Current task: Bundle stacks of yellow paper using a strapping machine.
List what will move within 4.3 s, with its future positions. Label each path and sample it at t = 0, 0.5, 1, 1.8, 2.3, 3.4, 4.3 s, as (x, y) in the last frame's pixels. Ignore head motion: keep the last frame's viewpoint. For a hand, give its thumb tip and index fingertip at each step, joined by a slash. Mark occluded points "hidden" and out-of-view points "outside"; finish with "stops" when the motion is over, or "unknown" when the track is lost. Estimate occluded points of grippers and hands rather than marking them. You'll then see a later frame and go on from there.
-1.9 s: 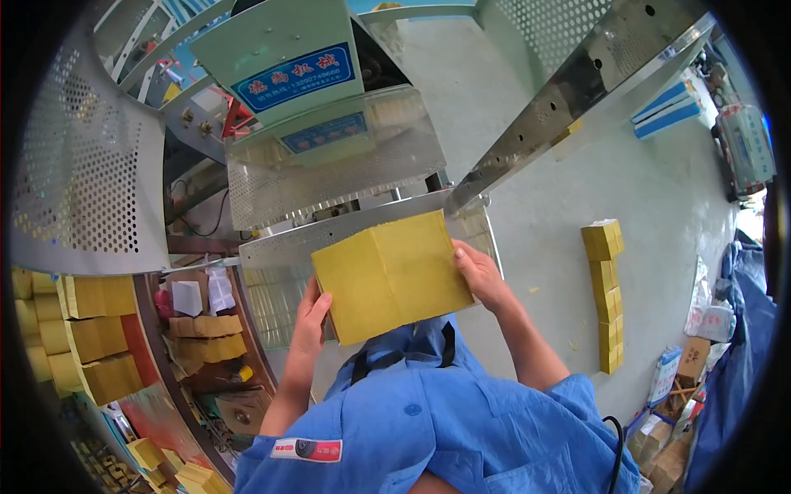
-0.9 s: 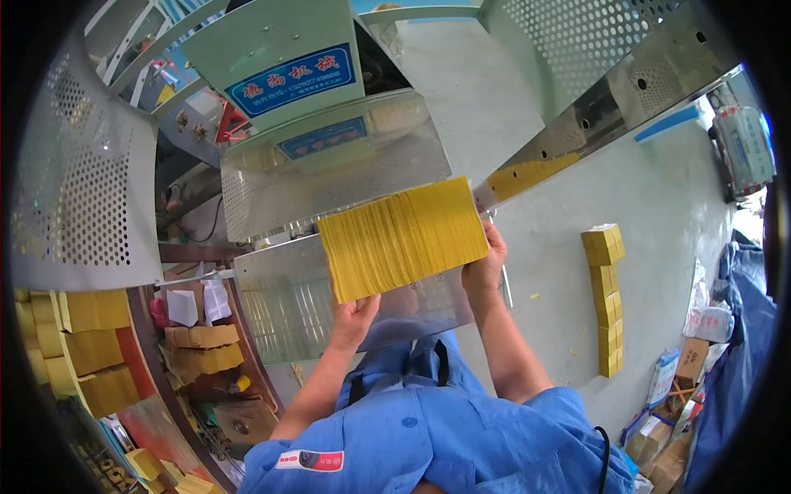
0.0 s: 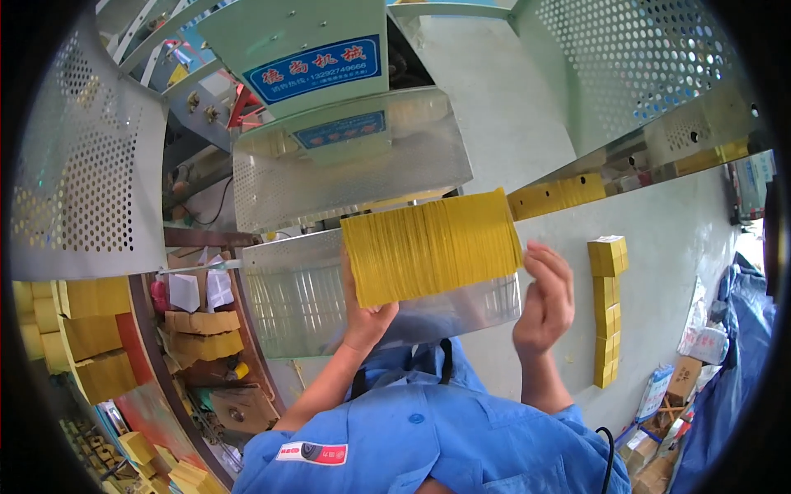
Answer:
stack of yellow paper: (431, 247) (433, 244) (429, 244) (404, 260) (403, 260) (405, 209) (403, 209)
left hand: (388, 300)/(368, 265) (397, 294)/(359, 254) (393, 297)/(365, 263) (351, 266)/(345, 255) (312, 263)/(327, 256) (337, 213)/(346, 194) (338, 221)/(337, 198)
right hand: (516, 279)/(519, 252) (395, 298)/(405, 223) (494, 274)/(503, 244) (472, 242)/(464, 240) (480, 240)/(466, 241) (470, 203)/(463, 181) (470, 200)/(458, 178)

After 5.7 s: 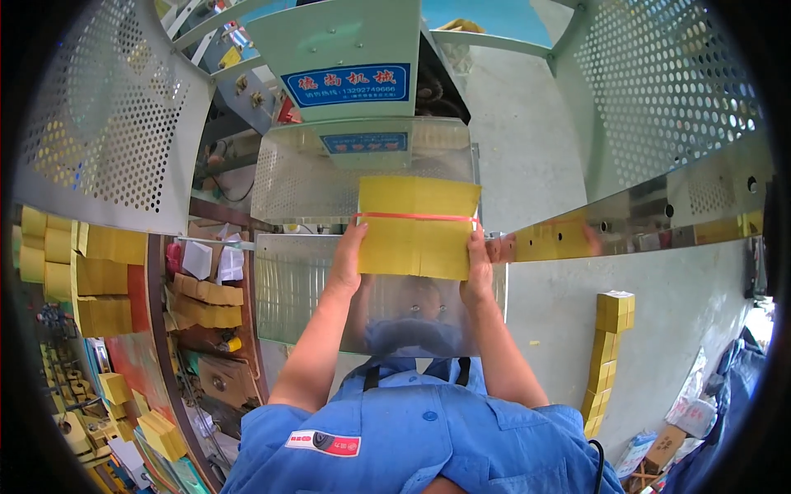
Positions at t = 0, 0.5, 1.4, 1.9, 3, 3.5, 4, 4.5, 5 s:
stack of yellow paper: (417, 227) (393, 287) (427, 295) (424, 301) (539, 391) (603, 425) (629, 387) (613, 350) (612, 348)
left hand: (362, 225)/(369, 210) (330, 281)/(342, 274) (368, 299)/(375, 292) (360, 294)/(364, 288) (535, 353)/(541, 358) (620, 388)/(611, 393) (642, 368)/(636, 361) (618, 343)/(618, 329) (610, 342)/(618, 328)
right hand: (475, 234)/(470, 216) (463, 291)/(450, 271) (492, 304)/(483, 286) (494, 307)/(491, 295) (566, 419)/(566, 399) (606, 454)/(608, 441) (626, 409)/(626, 399) (611, 369)/(606, 363) (612, 362)/(608, 362)

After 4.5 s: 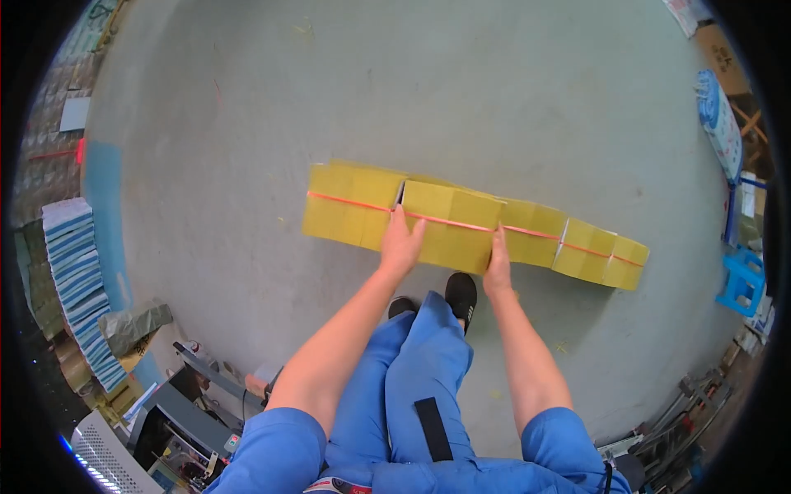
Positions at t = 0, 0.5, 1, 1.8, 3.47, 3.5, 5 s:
left hand: (425, 228)/(400, 205) (421, 237)/(397, 204) (457, 298)/(439, 260) unknown
right hand: (500, 238)/(492, 225) (485, 232)/(491, 218) (476, 293)/(483, 266) unknown

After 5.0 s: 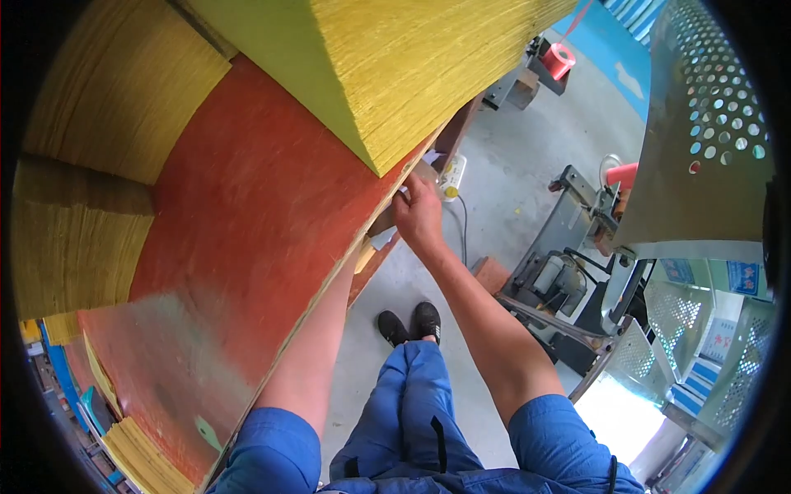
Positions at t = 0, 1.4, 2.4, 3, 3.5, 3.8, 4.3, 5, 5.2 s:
stack of yellow paper: (80, 241) (80, 241) (80, 241) (80, 241) (80, 241) (80, 241) (80, 241) (78, 191) (124, 194)
white paper sheet: hidden hidden (394, 192) (400, 437) hidden hidden hidden (39, 153) (52, 165)
white paper sheet: hidden hidden (406, 178) (441, 331) hidden hidden hidden (201, 237) (192, 237)
left hand: (357, 167)/(362, 176) (369, 158)/(369, 163) (395, 214)/(380, 186) (356, 465)/(356, 456) unknown
right hand: (399, 193)/(397, 174) (387, 186)/(388, 175) (410, 199)/(409, 198) (501, 379)/(505, 371) unknown

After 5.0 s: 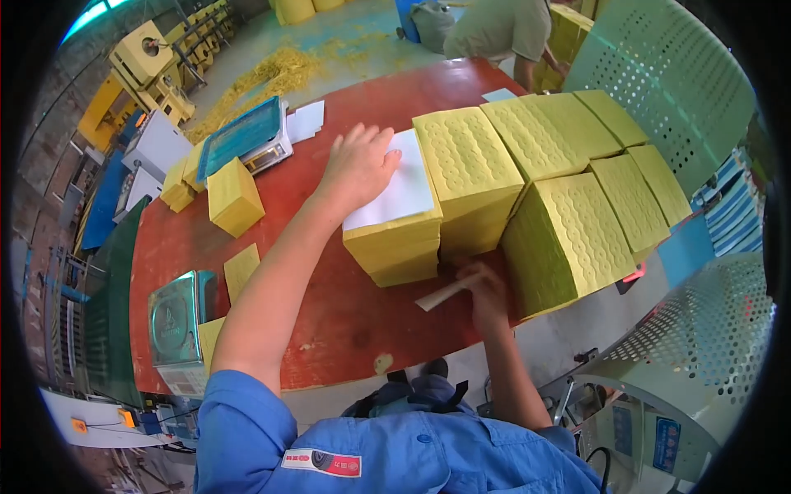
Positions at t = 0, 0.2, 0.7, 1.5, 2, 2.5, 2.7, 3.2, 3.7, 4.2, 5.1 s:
stack of yellow paper: (395, 222) (395, 232) (360, 351) (360, 313) (457, 443) outside outside outside outside outside outside
white paper sheet: (393, 185) (392, 196) (341, 367) (301, 314) (408, 433) hidden hidden hidden hidden hidden hidden
white paper sheet: (445, 293) (434, 287) (412, 411) (426, 344) (511, 484) outside outside hidden hidden hidden hidden
left hand: (393, 155)/(387, 129) (394, 166)/(388, 148) (358, 330)/(371, 289) (302, 297)/(300, 267) (428, 433)/(447, 417) (532, 485)/(540, 480) (533, 486)/(539, 478) (528, 489)/(532, 483) (528, 490)/(528, 483) outside/(530, 492) outside
right hand: (465, 281)/(460, 274) (449, 278)/(446, 275) (426, 391)/(420, 395) (417, 362)/(418, 345) (497, 488)/(506, 470) outside outside outside outside outside outside

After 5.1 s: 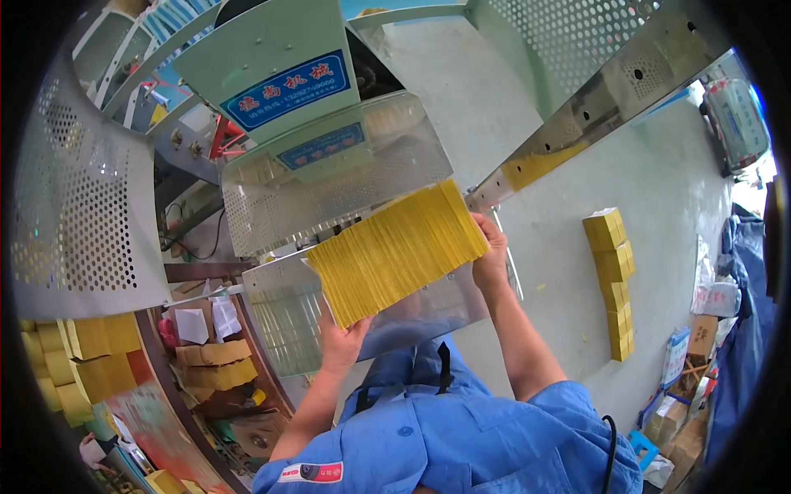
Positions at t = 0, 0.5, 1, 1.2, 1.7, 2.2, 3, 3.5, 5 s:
stack of yellow paper: (398, 251) (421, 237) (411, 239) (419, 238) (420, 230) (417, 236) (400, 278) stops
left hand: (373, 315)/(353, 294) (397, 302)/(366, 273) (394, 297)/(361, 268) (395, 299)/(362, 269) (393, 299)/(364, 272) (391, 296)/(360, 271) (351, 296)/(343, 290) (353, 297)/(339, 286) (349, 298)/(338, 284)
right hand: (465, 228)/(458, 220) (499, 214)/(499, 212) (433, 241)/(434, 180) (430, 257)/(433, 191) (359, 300)/(344, 233) (504, 254)/(508, 228) (465, 253)/(465, 251) (456, 257)/(456, 227) (462, 249)/(464, 238)

